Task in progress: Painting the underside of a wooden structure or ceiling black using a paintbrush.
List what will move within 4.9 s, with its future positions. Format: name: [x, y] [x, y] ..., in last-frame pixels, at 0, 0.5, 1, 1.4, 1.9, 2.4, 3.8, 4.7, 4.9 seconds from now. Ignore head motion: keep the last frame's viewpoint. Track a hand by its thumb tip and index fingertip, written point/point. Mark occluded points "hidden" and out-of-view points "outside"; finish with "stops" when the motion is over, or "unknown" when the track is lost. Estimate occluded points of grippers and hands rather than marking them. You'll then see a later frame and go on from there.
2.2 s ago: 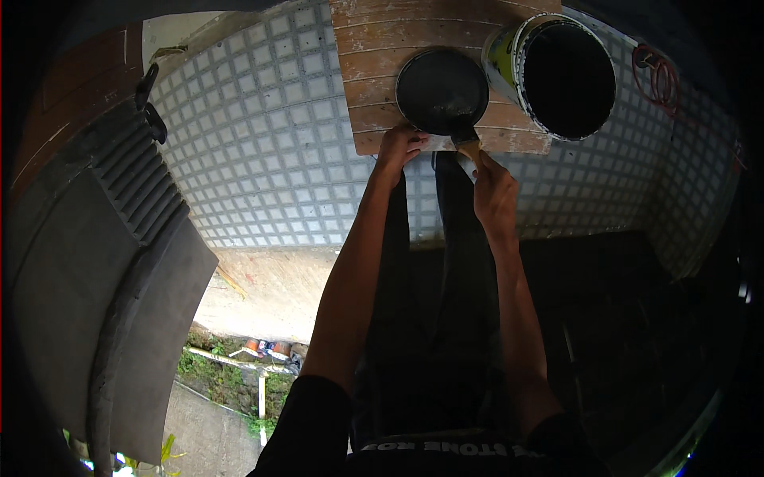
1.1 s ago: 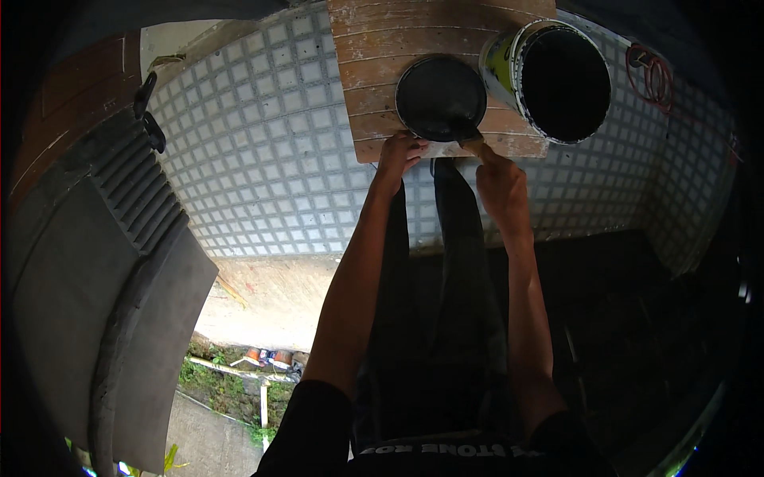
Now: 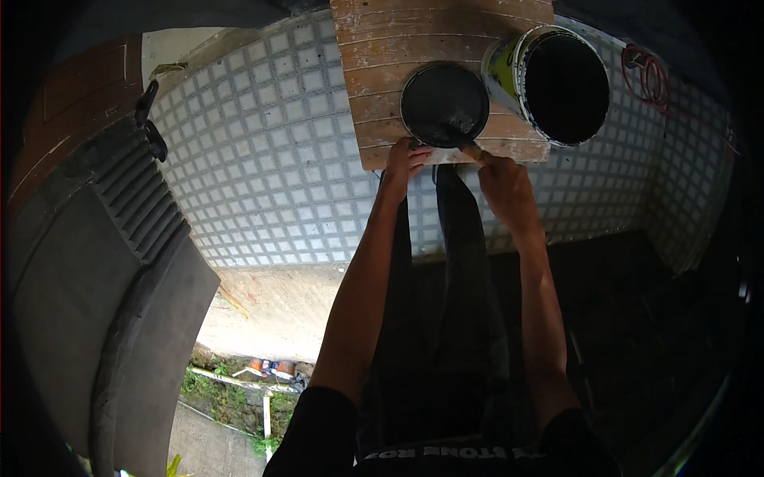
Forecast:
wooden-handled paintbrush: [470, 149] [451, 153] [467, 153] [509, 187] [637, 322] [671, 344] [680, 303] [676, 298] [673, 302]
left hand: [407, 136]/[425, 143] [405, 132]/[425, 142] [395, 123]/[422, 140] [371, 173]/[371, 174] [428, 177]/[414, 192] [605, 152]/[592, 138] [693, 231]/[692, 238] [687, 232]/[686, 240] [687, 232]/[686, 239]
right hand: [488, 167]/[482, 162] [462, 169]/[453, 160] [479, 166]/[476, 167] [518, 230]/[534, 210] [619, 333]/[631, 332] [665, 347]/[665, 348] [686, 299]/[680, 301] [681, 293]/[676, 296] [678, 297]/[673, 299]

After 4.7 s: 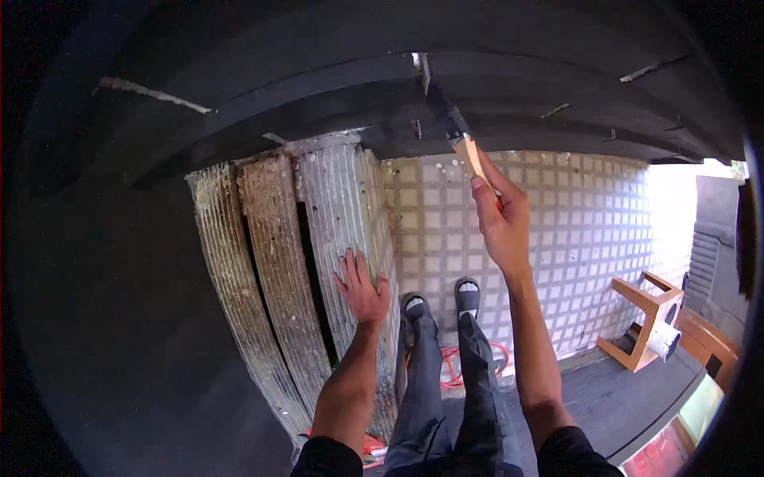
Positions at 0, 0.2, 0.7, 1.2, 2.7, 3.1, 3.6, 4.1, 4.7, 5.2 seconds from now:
wooden-handled paintbrush: [463, 143] [488, 134] [429, 143] [561, 150] [554, 144] [437, 158] [546, 142] [593, 152] [553, 133] [422, 151]
right hand: [477, 183]/[478, 156] [498, 172]/[499, 150] [439, 187]/[451, 152] [545, 183]/[551, 165] [532, 178]/[543, 162] [460, 191]/[462, 161] [535, 179]/[535, 167] [586, 177]/[579, 170] [558, 169]/[562, 153] [446, 196]/[445, 154]

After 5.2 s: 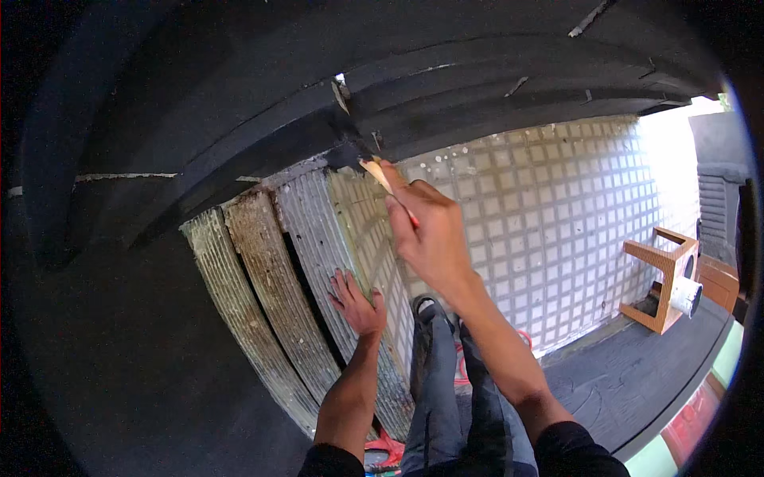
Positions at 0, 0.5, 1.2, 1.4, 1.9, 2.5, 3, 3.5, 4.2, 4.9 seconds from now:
wooden-handled paintbrush: [371, 167] [598, 119] [608, 125] [486, 117] [579, 117] [475, 116] [414, 142] [386, 163] [352, 171] [401, 145]
right hand: [405, 206]/[395, 165] [590, 143]/[575, 144] [602, 150]/[593, 142] [503, 156]/[492, 145] [577, 148]/[576, 129] [495, 159]/[494, 130] [427, 182]/[436, 153] [401, 194]/[399, 165] [382, 200]/[376, 170] [409, 196]/[413, 163]

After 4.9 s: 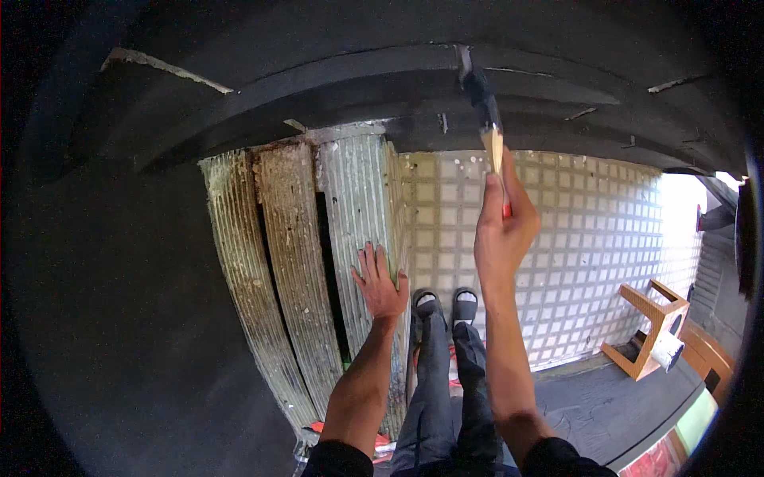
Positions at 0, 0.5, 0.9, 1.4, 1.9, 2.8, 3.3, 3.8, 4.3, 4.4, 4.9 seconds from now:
wooden-handled paintbrush: [492, 134] [491, 132] [545, 152] [633, 166] [599, 138] [640, 158] [549, 152] [666, 168] [637, 151] [681, 175] [628, 144]
right hand: [487, 184]/[497, 155] [483, 184]/[492, 155] [542, 195]/[548, 172] [614, 194]/[625, 174] [600, 175]/[601, 150] [637, 185]/[647, 170] [559, 193]/[561, 164] [652, 188]/[652, 182] [636, 181]/[640, 169] [668, 188]/[668, 181] [626, 180]/[629, 168]

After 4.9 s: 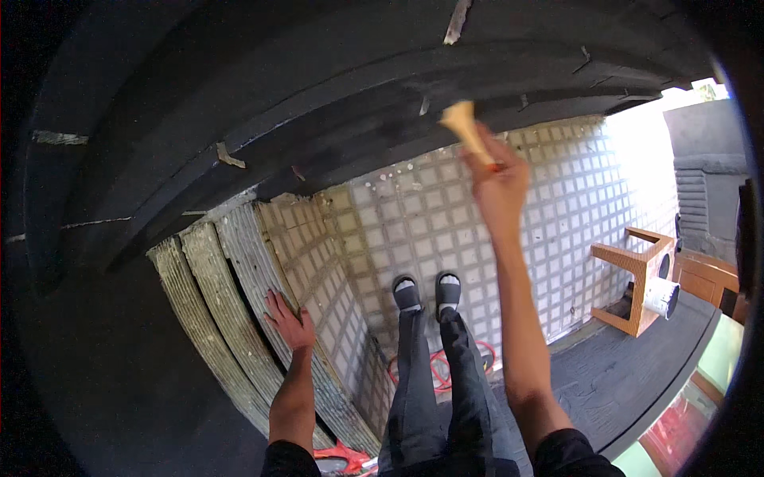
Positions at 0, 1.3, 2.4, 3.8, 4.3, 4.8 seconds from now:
wooden-handled paintbrush: [458, 118] hidden [594, 285] [654, 294] [656, 293] [658, 300]
left hand: [303, 309]/[276, 294] [462, 207]/[458, 201] [621, 111]/[617, 111] [672, 188]/[670, 193] [657, 247]/[653, 247] [658, 248]/[655, 247]
right hand: [466, 160]/[473, 142] [519, 376]/[515, 378] [597, 293]/[584, 300] [655, 293]/[653, 295] [656, 291]/[657, 296] [658, 299]/[658, 303]

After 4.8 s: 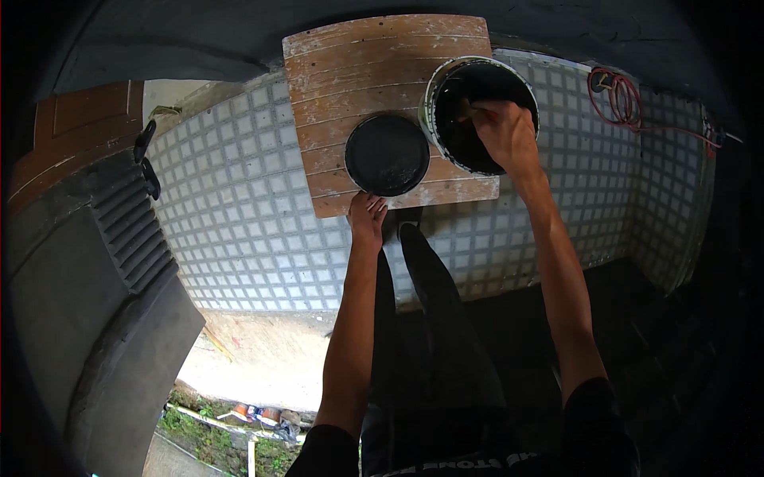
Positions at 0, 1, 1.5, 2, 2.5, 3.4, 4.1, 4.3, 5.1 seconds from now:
wooden-handled paintbrush: [467, 110] [418, 201] [411, 213] [424, 218] [419, 219] [414, 205] [418, 206] [418, 214] [522, 288]
left hand: [361, 192]/[369, 191] [361, 190]/[375, 186] [359, 186]/[371, 182] [361, 190]/[371, 186] [370, 194]/[375, 191] [368, 192]/[375, 191] [370, 193]/[376, 192] [367, 194]/[372, 193] [292, 278]/[296, 278]
right hand: [475, 116]/[481, 109] [428, 238]/[435, 223] [422, 245]/[428, 227] [437, 246]/[443, 230] [441, 244]/[424, 241] [428, 236]/[433, 214] [442, 228]/[429, 242] [439, 234]/[423, 243] [510, 318]/[510, 303]

